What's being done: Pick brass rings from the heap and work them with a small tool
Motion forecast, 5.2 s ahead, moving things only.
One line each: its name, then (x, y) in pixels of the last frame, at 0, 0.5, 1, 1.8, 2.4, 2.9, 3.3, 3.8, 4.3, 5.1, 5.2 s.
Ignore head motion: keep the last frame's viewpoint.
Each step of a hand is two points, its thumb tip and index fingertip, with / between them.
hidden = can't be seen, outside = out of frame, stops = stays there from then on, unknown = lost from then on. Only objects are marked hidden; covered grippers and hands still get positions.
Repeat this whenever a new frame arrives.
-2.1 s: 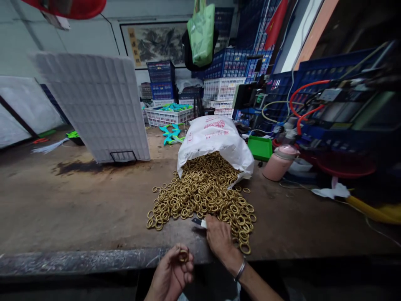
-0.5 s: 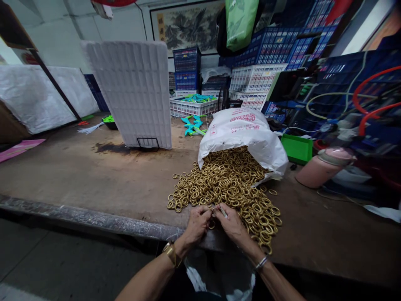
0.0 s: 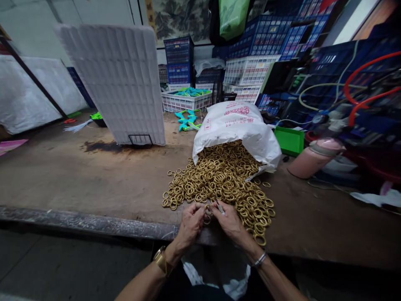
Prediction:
small knife with white-wrapped handle: (219, 207) (219, 211) (219, 212) (209, 223) (217, 210) (206, 215) (217, 213) (214, 215) (215, 222) (201, 204) (197, 202)
handful of brass rings: hidden hidden hidden hidden (191, 236) (184, 233) hidden hidden hidden hidden (186, 241)
brass ring: (208, 208) (208, 214) (207, 220) (204, 221) hidden hidden hidden hidden hidden hidden hidden
left hand: (207, 206)/(207, 211) (207, 210)/(205, 215) (209, 217)/(208, 222) (208, 219)/(206, 225) (197, 218)/(199, 224) (185, 215)/(186, 224) (205, 226)/(205, 219) (207, 222)/(206, 230) (202, 220)/(203, 227) (194, 223)/(198, 231) (193, 222)/(195, 227)
right hand: (210, 206)/(210, 212) (211, 209)/(212, 217) (209, 212)/(212, 219) (217, 232)/(209, 229) (223, 218)/(218, 216) (210, 219)/(208, 214) (209, 217)/(210, 219) (205, 218)/(208, 224) (210, 221)/(210, 229) (209, 210)/(203, 202) (205, 208)/(199, 198)

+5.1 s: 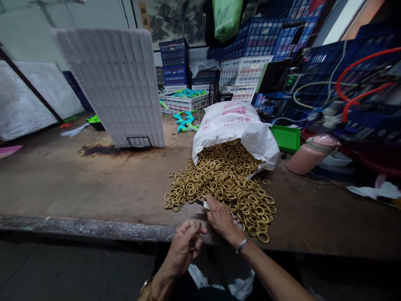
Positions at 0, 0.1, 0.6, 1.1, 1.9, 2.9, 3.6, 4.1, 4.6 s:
small knife with white-wrapped handle: (203, 204) (199, 202) (213, 203) (215, 214) (212, 220) (252, 224) (214, 197) (215, 223) (204, 234)
handful of brass rings: hidden (190, 241) (193, 231) hidden hidden (203, 251) (195, 247) (193, 241) (197, 245)
brass ring: hidden hidden (203, 200) (204, 218) (207, 222) hidden hidden hidden hidden
left hand: (198, 223)/(201, 231) (196, 222)/(198, 227) (197, 213)/(197, 216) (203, 216)/(204, 220) (206, 218)/(205, 226) (210, 230)/(213, 241) (202, 230)/(205, 229) (199, 223)/(198, 224) (201, 218)/(199, 225)
right hand: (211, 210)/(205, 201) (207, 208)/(200, 198) (206, 201)/(204, 205) (206, 212)/(206, 219) (214, 223)/(211, 227) (245, 226)/(257, 210) (212, 197)/(208, 194) (215, 224)/(207, 220) (216, 237)/(206, 231)

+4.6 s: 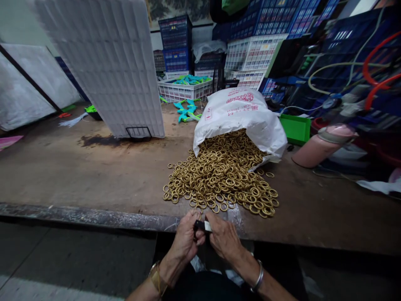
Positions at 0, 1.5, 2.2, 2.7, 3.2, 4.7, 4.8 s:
small knife with white-wrapped handle: (204, 226) (219, 209) (219, 210) (206, 219) (220, 207) (218, 210) (217, 210)
brass ring: hidden (208, 211) (208, 215) (199, 218) hidden hidden hidden
left hand: (200, 211)/(198, 218) (207, 211)/(209, 216) (205, 215)/(205, 221) (204, 215)/(202, 220) (200, 217)/(202, 224) (208, 219)/(209, 225) (208, 218)/(208, 227)
right hand: (215, 228)/(205, 223) (211, 209)/(211, 213) (211, 209)/(209, 215) (214, 224)/(205, 221) (226, 211)/(220, 207) (208, 211)/(212, 218) (208, 211)/(211, 217)

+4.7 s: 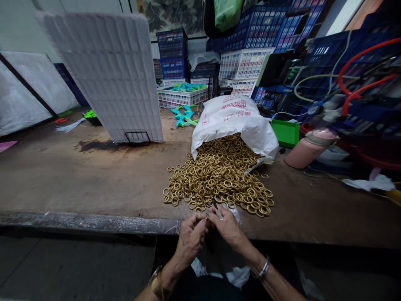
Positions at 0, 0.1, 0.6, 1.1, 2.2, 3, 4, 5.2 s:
small knife with white-wrapped handle: (217, 211) (217, 211) (216, 218) (206, 222) (221, 204) (220, 209) (218, 214) (197, 211)
handful of brass rings: hidden hidden hidden hidden (194, 235) hidden hidden (185, 238)
brass ring: (206, 216) (206, 216) (206, 216) (199, 221) hidden hidden hidden hidden
left hand: (209, 219)/(210, 225) (208, 218)/(208, 227) (205, 217)/(205, 223) (205, 220)/(205, 228) (196, 216)/(200, 222) (208, 225)/(211, 218) (204, 219)/(205, 227) (189, 217)/(193, 218)
right hand: (208, 212)/(212, 218) (208, 212)/(211, 217) (213, 218)/(210, 222) (219, 228)/(209, 222) (224, 207)/(224, 203) (210, 215)/(213, 218) (212, 216)/(212, 222) (204, 216)/(200, 212)

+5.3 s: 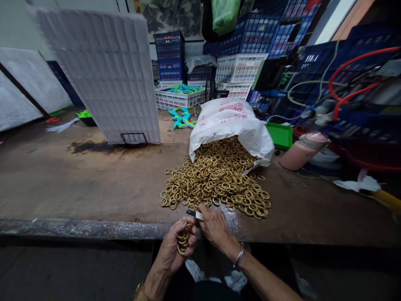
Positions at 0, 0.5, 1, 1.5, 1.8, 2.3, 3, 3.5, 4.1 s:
small knife with white-wrapped handle: (195, 214) (212, 208) (209, 217) (211, 212) (203, 222) (210, 213) (210, 203) (220, 205) (219, 205)
handful of brass rings: (183, 241) (189, 226) hidden hidden hidden (192, 239) (190, 237) (193, 237) hidden
brass ring: hidden (201, 216) (197, 217) (202, 218) (196, 219) (205, 228) hidden hidden hidden
brass ring: hidden hidden hidden hidden hidden hidden hidden (213, 202) (208, 217)
left hand: (187, 220)/(191, 222) (200, 217)/(199, 216) (201, 222)/(204, 222) (200, 218)/(199, 226) (200, 218)/(198, 225) (204, 227)/(202, 236) (195, 218)/(197, 216) (201, 215)/(200, 217) (207, 221)/(211, 219)
right hand: (204, 220)/(199, 215) (204, 210)/(205, 212) (201, 213)/(202, 218) (204, 211)/(205, 222) (210, 228)/(203, 227) (216, 219)/(211, 217) (212, 205)/(207, 203) (213, 202)/(211, 206) (208, 213)/(207, 214)

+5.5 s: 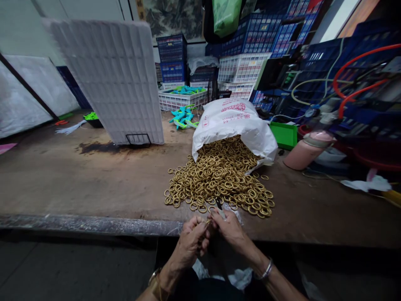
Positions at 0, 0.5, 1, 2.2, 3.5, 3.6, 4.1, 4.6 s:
small knife with white-wrapped handle: (221, 209) (216, 213) (212, 214) (219, 214) (214, 206) (212, 206) (215, 215) (216, 215)
brass ring: hidden (212, 219) hidden (210, 215) (208, 227) hidden hidden hidden
left hand: (206, 222)/(206, 230) (216, 247)/(216, 262) unknown
right hand: (212, 211)/(215, 223) (216, 218)/(217, 217) (219, 219)/(215, 215) (212, 213)/(211, 219) (215, 209)/(216, 206) (216, 208)/(215, 207) (213, 216)/(211, 217) (209, 214)/(210, 221)

